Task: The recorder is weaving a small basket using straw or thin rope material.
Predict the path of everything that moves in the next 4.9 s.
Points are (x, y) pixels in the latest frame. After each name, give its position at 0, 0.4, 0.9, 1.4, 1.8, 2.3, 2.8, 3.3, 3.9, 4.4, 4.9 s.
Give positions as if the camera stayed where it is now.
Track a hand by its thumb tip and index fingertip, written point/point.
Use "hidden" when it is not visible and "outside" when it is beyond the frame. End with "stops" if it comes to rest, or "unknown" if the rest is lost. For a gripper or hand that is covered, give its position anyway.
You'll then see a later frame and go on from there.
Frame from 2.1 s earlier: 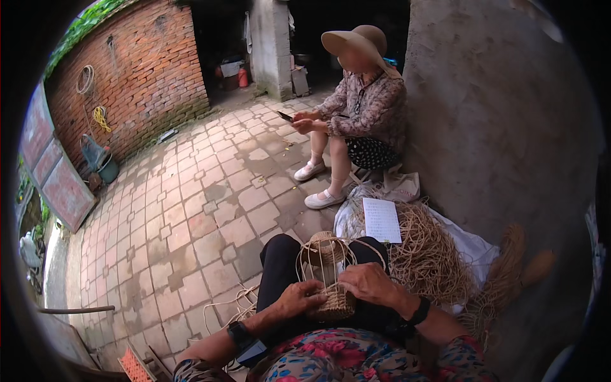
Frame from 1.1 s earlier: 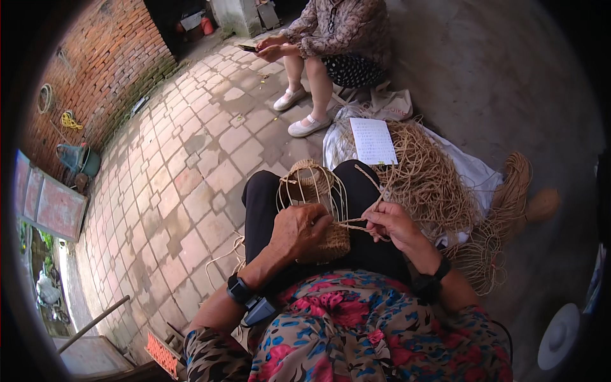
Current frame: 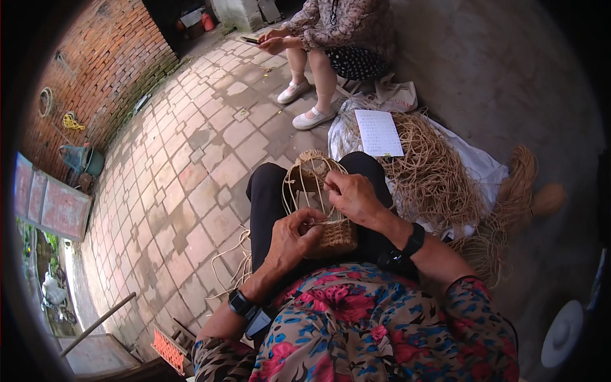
left hand: (316, 228)/(318, 220) (303, 221)/(304, 212) (330, 217)/(338, 202) (316, 218)/(312, 206) (313, 208)/(314, 198) (331, 202)/(336, 193) (328, 202)/(333, 194) (330, 203)/(333, 199) (309, 203)/(310, 200) (325, 232)/(313, 217) (332, 211)/(337, 203)
right hand: (330, 193)/(329, 183) (361, 215)/(362, 219) (348, 188)/(351, 188) (341, 185)/(344, 162) (364, 207)/(360, 199) (345, 189)/(345, 177) (345, 186)/(350, 164) (337, 196)/(342, 165) (344, 182)/(342, 175) (361, 215)/(363, 216) (354, 190)/(360, 191)

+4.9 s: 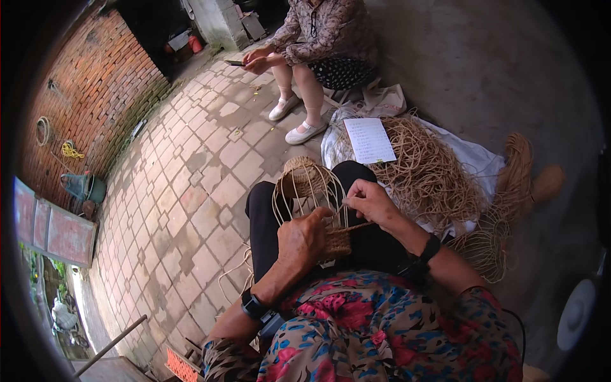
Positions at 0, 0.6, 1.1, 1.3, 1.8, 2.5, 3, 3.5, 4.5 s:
left hand: (324, 223)/(328, 215) (307, 222)/(310, 218) (309, 220)/(308, 216) (341, 227)/(339, 221) (344, 221)/(339, 216) (344, 220)/(337, 214) (283, 222)/(284, 210) (290, 205)/(293, 196) (300, 215)/(310, 198)
right hand: (344, 201)/(351, 201) (338, 218)/(337, 212) (347, 220)/(350, 221) (347, 221)/(350, 219) (344, 215)/(351, 215) (353, 201)/(354, 198) (294, 205)/(294, 196) (328, 191)/(327, 186) (343, 228)/(339, 217)

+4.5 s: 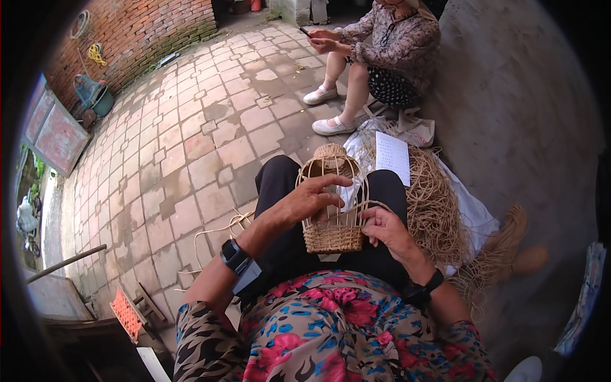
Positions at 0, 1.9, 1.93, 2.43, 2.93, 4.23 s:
small woven straw basket: (331, 202) (343, 205) (342, 205) (339, 206) (344, 210) (343, 210)
left hand: (336, 201)/(348, 189) (351, 228)/(348, 222) (351, 227)/(348, 222) (344, 214)/(347, 209) (343, 214)/(343, 208) (345, 226)/(338, 212)
right hand: (362, 229)/(360, 217) (397, 215)/(390, 219) (397, 209)/(391, 212) (352, 189)/(352, 186) (386, 216)/(377, 214) (386, 204)/(376, 192)

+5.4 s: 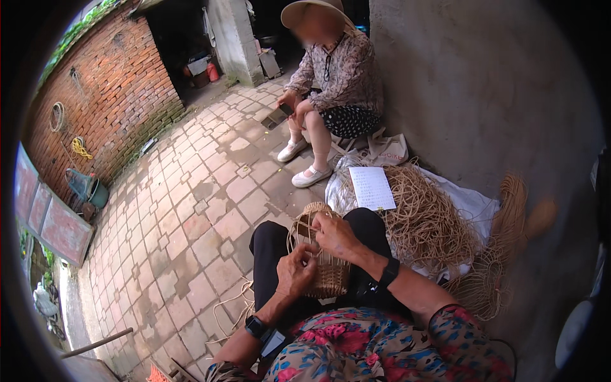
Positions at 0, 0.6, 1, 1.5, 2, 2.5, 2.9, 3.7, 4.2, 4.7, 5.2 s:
long twisted straw cord: hidden hidden hidden hidden hidden hidden hidden hidden hidden (421, 217) (417, 189)
left hand: (314, 258)/(314, 252) (324, 263)/(318, 264) (323, 264)/(319, 263) (323, 268)/(323, 269) (305, 266)/(303, 261) (322, 259)/(319, 257) (322, 261)/(318, 260) (327, 265)/(332, 260) (325, 264)/(331, 260) (324, 266)/(329, 260) (323, 241)/(327, 217)
right hand: (320, 231)/(320, 223) (371, 238)/(363, 246) (372, 237)/(366, 247) (371, 239)/(362, 247) (358, 244)/(357, 246) (339, 223)/(338, 222) (327, 238)/(325, 230) (415, 248)/(407, 244) (408, 246)/(410, 244) (427, 215)/(420, 217) (465, 175)/(446, 182)

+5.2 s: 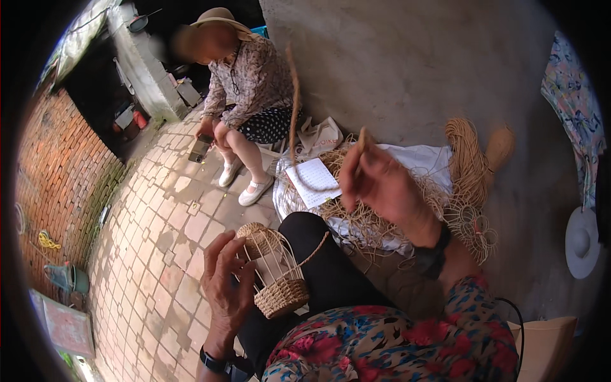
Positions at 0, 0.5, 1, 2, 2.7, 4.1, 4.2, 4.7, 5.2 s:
long twisted straw cord: (320, 188) (292, 230) (318, 229) (252, 198) (306, 274) (280, 272) (279, 272) (269, 251) (252, 259)
left hand: (257, 266)/(249, 244) (215, 278)/(219, 278) (146, 317)/(144, 316) (190, 243)/(198, 241) (269, 300)/(269, 298) (248, 306)/(246, 307) (248, 305)/(245, 307) (249, 275)/(249, 268) (249, 271)/(253, 270)
right hand: (372, 152)/(352, 167) (371, 169)/(367, 172) (442, 117)/(441, 120) (329, 163)/(327, 147) (349, 248)/(344, 244) (307, 279)/(307, 275) (306, 279)/(308, 275) (294, 233)/(292, 241) (255, 243)/(258, 248)

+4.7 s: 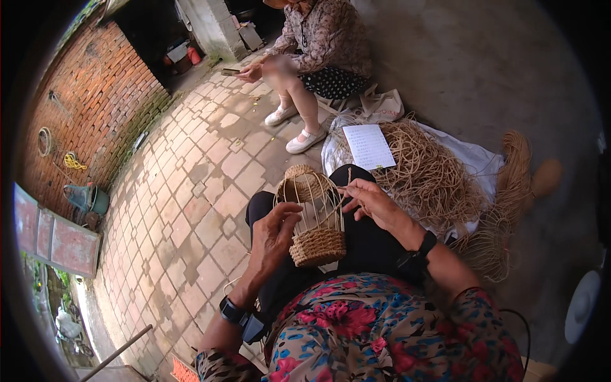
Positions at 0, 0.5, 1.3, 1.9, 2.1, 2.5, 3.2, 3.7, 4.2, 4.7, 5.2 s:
small woven straw basket: (311, 217) (317, 214) (311, 224) (310, 225) (312, 227) (306, 225) (301, 229) (303, 228) (299, 228) (309, 226) (306, 225)
long twisted straw cord: (320, 198) (299, 202) (338, 211) (333, 208) (314, 208) (318, 201) (296, 218) (308, 216) (323, 217) (321, 213) (320, 210)
left hand: (293, 217)/(295, 210) (293, 214)/(296, 214) (326, 219)/(338, 209) (323, 211)/(330, 200) (307, 203)/(306, 188) (302, 224)/(310, 200) (258, 229)/(252, 215) (277, 230)/(276, 221) (287, 225)/(286, 214) (298, 225)/(299, 220) (303, 225)/(303, 223)
right hand: (349, 186)/(344, 194) (309, 186)/(309, 192) (346, 224)/(348, 221) (337, 215)/(336, 210) (329, 212)/(323, 208) (327, 221)/(329, 217) (327, 185)/(325, 181) (340, 192)/(339, 190) (348, 185)/(348, 184) (341, 191)/(342, 191) (341, 190)/(342, 190)

